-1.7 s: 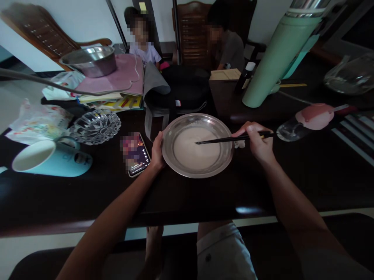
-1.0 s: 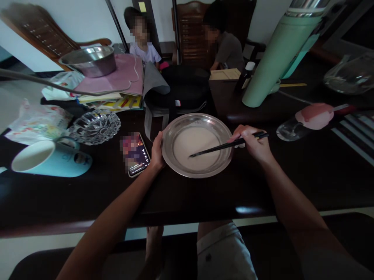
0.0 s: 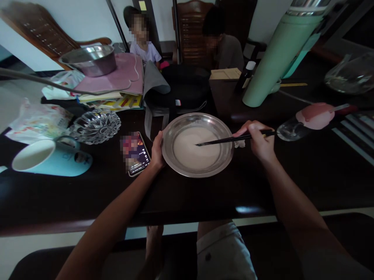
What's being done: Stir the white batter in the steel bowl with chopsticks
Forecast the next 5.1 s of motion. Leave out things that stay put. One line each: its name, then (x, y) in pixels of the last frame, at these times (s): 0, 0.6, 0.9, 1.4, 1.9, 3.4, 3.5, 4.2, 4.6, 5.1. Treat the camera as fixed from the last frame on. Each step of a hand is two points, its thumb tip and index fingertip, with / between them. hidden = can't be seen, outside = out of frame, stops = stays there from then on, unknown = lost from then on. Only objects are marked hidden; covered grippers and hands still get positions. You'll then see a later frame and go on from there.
pair of black chopsticks: (236, 138) (233, 145) (238, 142) (231, 145) (229, 140) (235, 143) (228, 144) (237, 143) (237, 143) (230, 145)
left hand: (161, 127)/(174, 129) (161, 127)/(174, 127) (162, 128)/(175, 129) (161, 129)/(170, 122) stops
right hand: (247, 124)/(236, 136) (246, 127)/(235, 140) (250, 124)/(238, 137) (245, 127)/(235, 139) (240, 129)/(231, 140) (247, 126)/(235, 139) (240, 130)/(231, 141) (248, 125)/(237, 139) (248, 126)/(235, 138) (243, 129)/(232, 141)

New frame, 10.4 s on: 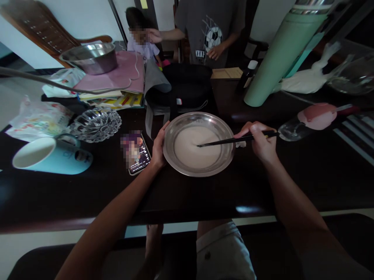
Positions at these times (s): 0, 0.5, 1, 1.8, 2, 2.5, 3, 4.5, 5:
pair of black chopsticks: (237, 139) (237, 143) (231, 144) (234, 143) (232, 138) (235, 138) (240, 139) (233, 138) (241, 138)

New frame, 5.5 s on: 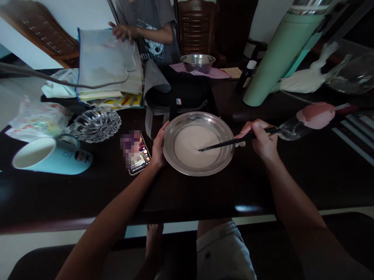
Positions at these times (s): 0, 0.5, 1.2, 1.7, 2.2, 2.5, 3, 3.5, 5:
pair of black chopsticks: (239, 140) (233, 143) (240, 139) (233, 143) (230, 140) (233, 143) (228, 143) (233, 138) (230, 143)
right hand: (251, 123)/(239, 135) (246, 127)/(236, 138) (250, 124)/(237, 135) (247, 127)/(236, 137) (240, 130)/(232, 138) (245, 127)/(235, 139) (240, 130)/(232, 140) (244, 127)/(234, 136) (243, 128)/(234, 136)

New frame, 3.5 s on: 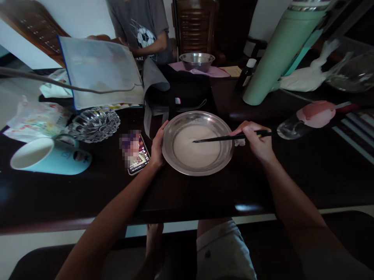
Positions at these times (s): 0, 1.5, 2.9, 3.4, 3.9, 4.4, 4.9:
right hand: (244, 126)/(234, 135) (242, 128)/(234, 136) (244, 124)/(235, 133) (249, 122)/(238, 131) (250, 121)/(238, 131) (242, 127)/(233, 137) (239, 128)/(229, 136)

